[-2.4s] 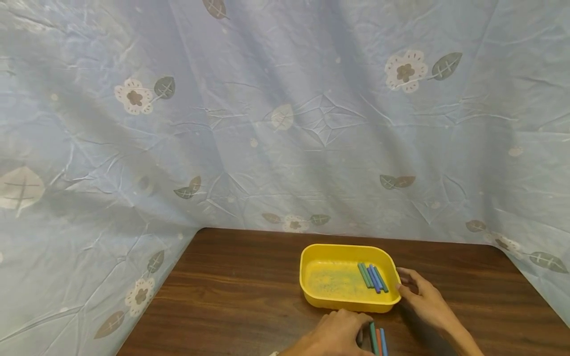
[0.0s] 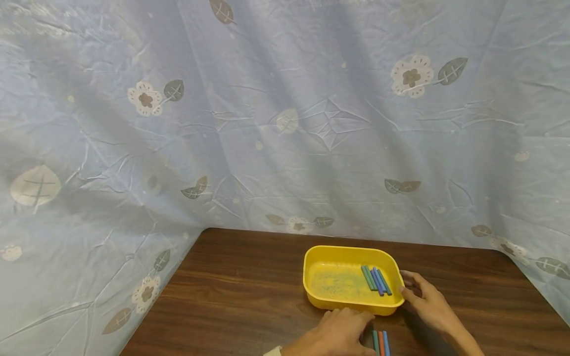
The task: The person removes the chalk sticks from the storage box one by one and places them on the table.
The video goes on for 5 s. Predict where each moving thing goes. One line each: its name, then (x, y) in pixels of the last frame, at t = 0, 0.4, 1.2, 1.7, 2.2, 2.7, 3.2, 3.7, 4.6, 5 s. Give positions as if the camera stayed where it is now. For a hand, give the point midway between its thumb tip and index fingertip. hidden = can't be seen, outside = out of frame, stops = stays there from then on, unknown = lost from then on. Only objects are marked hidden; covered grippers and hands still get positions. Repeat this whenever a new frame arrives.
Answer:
left hand: (378, 338) (380, 312) (369, 271) (365, 266) (366, 270) (366, 280) (367, 281) (366, 281) (366, 276) (368, 282)

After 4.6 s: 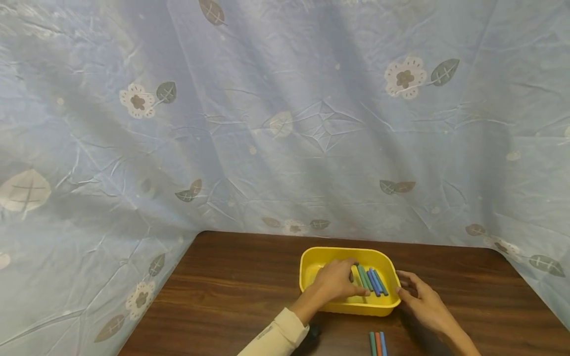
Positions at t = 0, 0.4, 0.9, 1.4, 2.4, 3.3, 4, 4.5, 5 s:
green chalk stick: (363, 278) (365, 286) (369, 301) (371, 319) (369, 342) stops
left hand: (362, 277) (365, 283) (369, 299) (372, 316) (371, 343) (369, 344) (368, 345) (374, 332) (375, 305)

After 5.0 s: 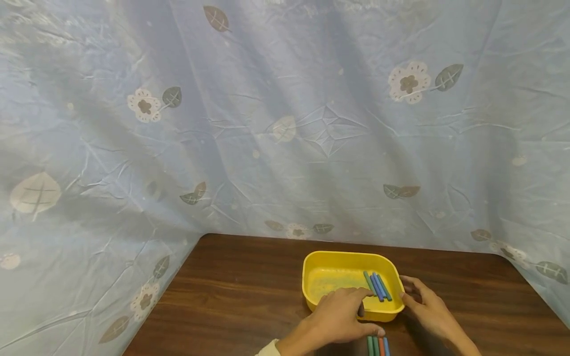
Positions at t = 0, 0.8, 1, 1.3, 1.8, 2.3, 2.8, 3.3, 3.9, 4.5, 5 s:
left hand: (379, 311) (377, 279) (376, 276) (374, 273) (372, 274) (370, 277) (370, 282) (370, 282) (367, 276) (368, 274) (369, 293)

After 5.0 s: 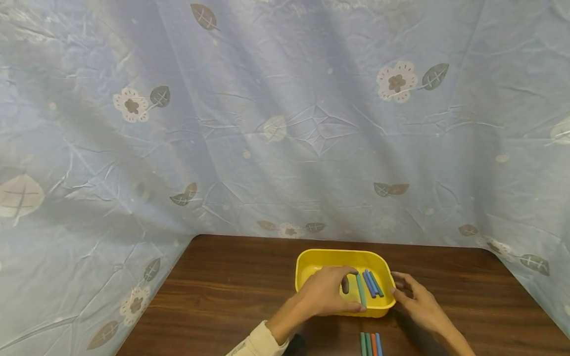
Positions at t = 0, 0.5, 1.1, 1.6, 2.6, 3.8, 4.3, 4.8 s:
green chalk stick: (361, 291) (360, 314) (359, 335) (357, 340) stops
left hand: (361, 290) (360, 311) (360, 333) (356, 339) (357, 344) (359, 341) (364, 313) (365, 276)

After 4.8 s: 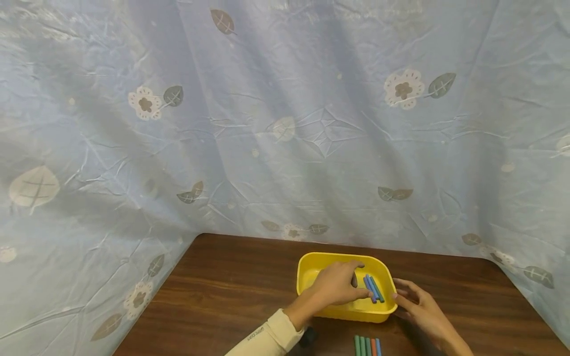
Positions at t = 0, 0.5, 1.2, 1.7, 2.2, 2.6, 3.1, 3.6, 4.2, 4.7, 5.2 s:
violet-blue chalk stick: (369, 288) (369, 288) (369, 288) (369, 288) (369, 288) (369, 287) (369, 287) (366, 283) (364, 285) (361, 294) (360, 302)
left hand: (368, 279) (364, 271) (364, 273) (370, 280) (370, 286) (370, 288) (368, 290) (365, 283) (363, 283) (360, 292) (360, 302)

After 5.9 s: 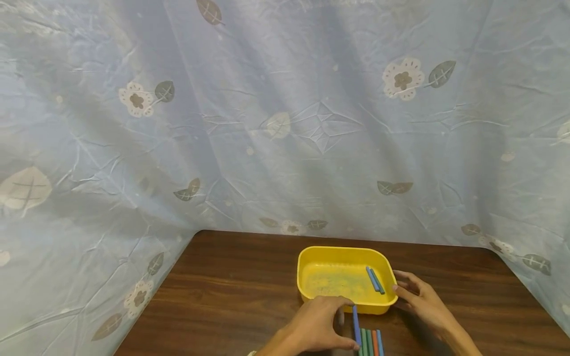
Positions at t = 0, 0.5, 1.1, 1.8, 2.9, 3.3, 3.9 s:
violet-blue chalk stick: (357, 326) (356, 337) (356, 340) stops
left hand: (357, 324) (359, 336) (356, 340) (355, 340) (362, 332) (367, 302) (372, 276)

